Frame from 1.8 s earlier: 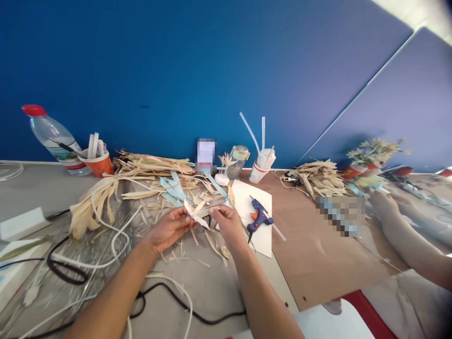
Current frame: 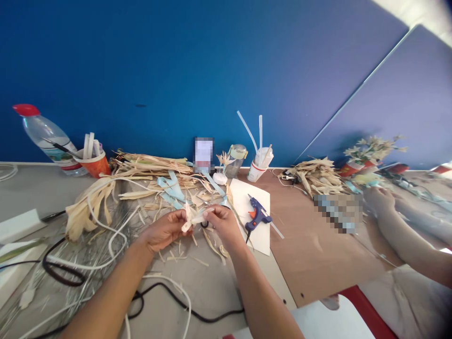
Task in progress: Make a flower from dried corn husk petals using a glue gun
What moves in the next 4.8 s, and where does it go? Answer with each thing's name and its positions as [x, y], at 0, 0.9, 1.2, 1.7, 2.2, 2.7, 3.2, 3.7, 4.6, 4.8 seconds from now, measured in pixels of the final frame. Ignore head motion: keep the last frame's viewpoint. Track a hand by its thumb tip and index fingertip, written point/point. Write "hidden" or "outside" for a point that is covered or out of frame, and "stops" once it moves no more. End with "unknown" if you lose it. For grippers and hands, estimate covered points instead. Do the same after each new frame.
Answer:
corn husk flower: [192, 218] [192, 225] [193, 224] [193, 220] [187, 209] [170, 201] [176, 212] [171, 215] [174, 213] [173, 212]
left hand: [191, 226]/[193, 220] [189, 231]/[187, 229] [189, 231]/[187, 228] [189, 225]/[188, 222] [185, 217]/[182, 214] [175, 210]/[170, 209] [176, 218]/[173, 216] [168, 221]/[168, 218] [170, 218]/[166, 215] [170, 217]/[167, 212]
right hand: [205, 213]/[204, 217] [200, 217]/[201, 221] [200, 216]/[201, 221] [202, 214]/[204, 221] [221, 200]/[220, 205] [205, 209]/[204, 207] [188, 204]/[189, 211] [211, 197]/[213, 202] [207, 218]/[216, 210] [210, 216]/[217, 210]

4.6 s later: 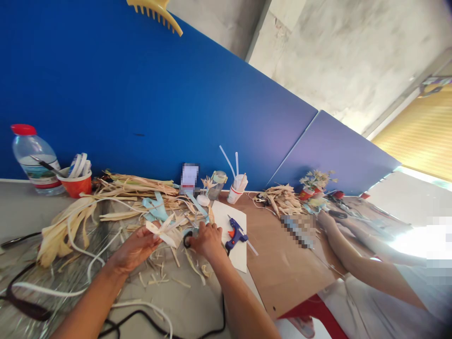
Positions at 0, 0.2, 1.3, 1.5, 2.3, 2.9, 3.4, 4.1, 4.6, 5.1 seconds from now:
corn husk flower: [163, 232] [163, 231] [164, 230] [164, 231] [173, 252] [175, 255] stops
black-handled scissors: [189, 236] [192, 235] [207, 245] [213, 241] [227, 259] [228, 262] [227, 262] [226, 263] [225, 263] [230, 260]
left hand: [160, 236]/[156, 234] [159, 235]/[156, 231] [160, 236]/[159, 229] [161, 236]/[160, 230] [168, 253]/[165, 252] [170, 258]/[167, 257] stops
right hand: [191, 239]/[200, 231] [194, 237]/[200, 231] [208, 252]/[211, 248] [217, 252]/[216, 243] [232, 272]/[218, 263] [235, 276]/[220, 266] [234, 277]/[220, 266] [231, 276]/[218, 269] [231, 276]/[218, 269] [238, 274]/[224, 266]

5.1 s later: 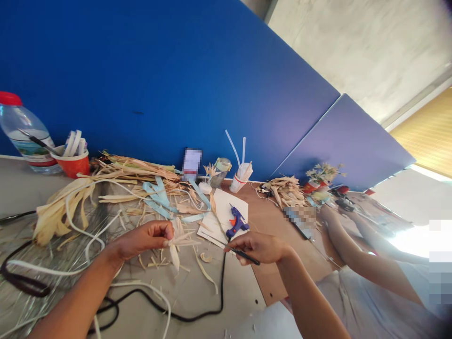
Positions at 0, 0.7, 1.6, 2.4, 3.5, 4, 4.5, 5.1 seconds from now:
corn husk flower: [175, 241] [175, 243] [175, 244] [176, 243] [171, 222] [166, 209] stops
black-handled scissors: [230, 249] [227, 252] [223, 250] [223, 250] [225, 252] [206, 223] stops
left hand: [170, 243]/[166, 243] [169, 247]/[167, 245] [170, 247]/[167, 246] [170, 248]/[167, 246] [167, 226]/[163, 226] [164, 213]/[159, 215] [162, 211]/[160, 210] [165, 213]/[162, 212]
right hand: [238, 263]/[224, 253] [243, 267]/[225, 261] [239, 265]/[220, 258] [238, 264]/[220, 258] [231, 262]/[220, 253] [211, 229]/[210, 222] [208, 228]/[205, 226] [204, 233]/[207, 232]

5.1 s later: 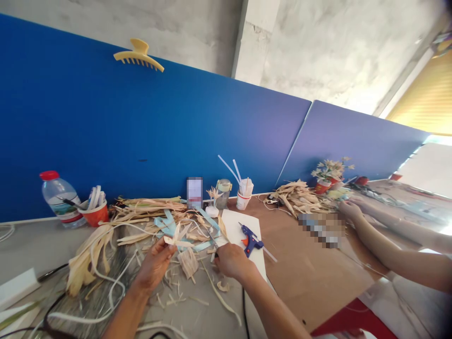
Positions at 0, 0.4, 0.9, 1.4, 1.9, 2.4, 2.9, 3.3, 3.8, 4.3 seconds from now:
corn husk flower: [176, 240] [180, 243] [185, 245] [188, 249] [185, 247] [182, 245] [180, 247] [179, 245] [176, 245] [178, 250]
black-handled scissors: [214, 247] [216, 250] [219, 254] stops
blue hot glue gun: [251, 239] [251, 239] [251, 239] [251, 239] [251, 239] [251, 239] [255, 240] [243, 234] [219, 237] [215, 242]
left hand: [176, 244]/[174, 244] [179, 246]/[176, 247] [184, 247]/[181, 248] [189, 251]/[187, 252] [186, 252]/[184, 248] [182, 250]/[181, 244] [180, 252]/[177, 249] [179, 252]/[175, 250] [177, 249]/[174, 248] [179, 252]/[177, 252]
right hand: [217, 258]/[221, 258] [192, 236]/[189, 242] [189, 237]/[189, 243] [193, 238]/[193, 246] [215, 228]/[211, 233] [259, 243]/[258, 257] [253, 240]/[252, 248] [244, 237]/[239, 234] [217, 248]/[211, 248] [213, 253]/[209, 254]

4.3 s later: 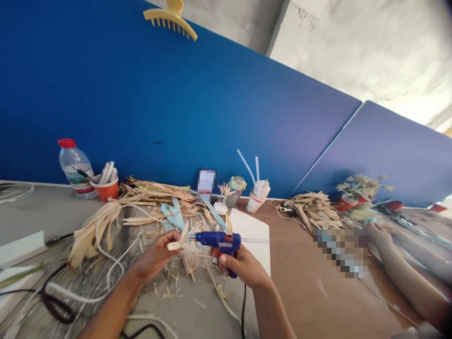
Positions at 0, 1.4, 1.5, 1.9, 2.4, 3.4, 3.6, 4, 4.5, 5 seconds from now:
blue hot glue gun: [222, 244] [221, 244] [220, 246] [218, 246] [219, 245] [241, 238] [256, 242] [254, 245] [249, 245] [256, 248]
right hand: [220, 256]/[214, 255] [217, 257]/[219, 265] [216, 258]/[218, 265] [215, 260]/[219, 268] [215, 258]/[217, 266] [242, 237]/[240, 253] [254, 239]/[252, 246] [256, 245]/[255, 243] [245, 248]/[240, 246] [197, 236]/[196, 244]

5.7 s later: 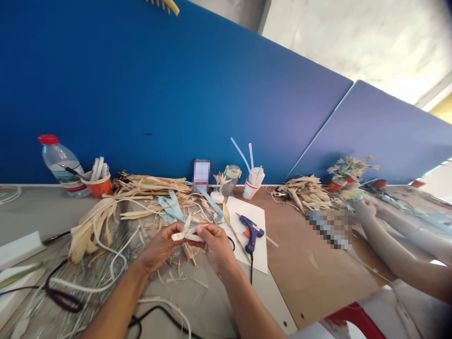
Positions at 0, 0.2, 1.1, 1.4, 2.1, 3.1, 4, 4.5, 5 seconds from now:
corn husk flower: [186, 234] [186, 234] [189, 236] [186, 231] [185, 231] [191, 228] [192, 227] [180, 217] [176, 217]
left hand: [187, 236]/[183, 236] [187, 236]/[186, 234] [189, 237]/[185, 239] [185, 236]/[182, 234] [187, 234]/[184, 233] [190, 234]/[190, 237] [191, 232]/[191, 231] [182, 227]/[181, 227] [178, 228]/[176, 228]
right hand: [197, 227]/[193, 231] [197, 227]/[193, 229] [201, 225]/[195, 232] [215, 216]/[204, 224] [185, 237]/[186, 233] [191, 234]/[191, 236] [193, 232]/[194, 229] [246, 230]/[245, 234] [249, 236]/[253, 244]

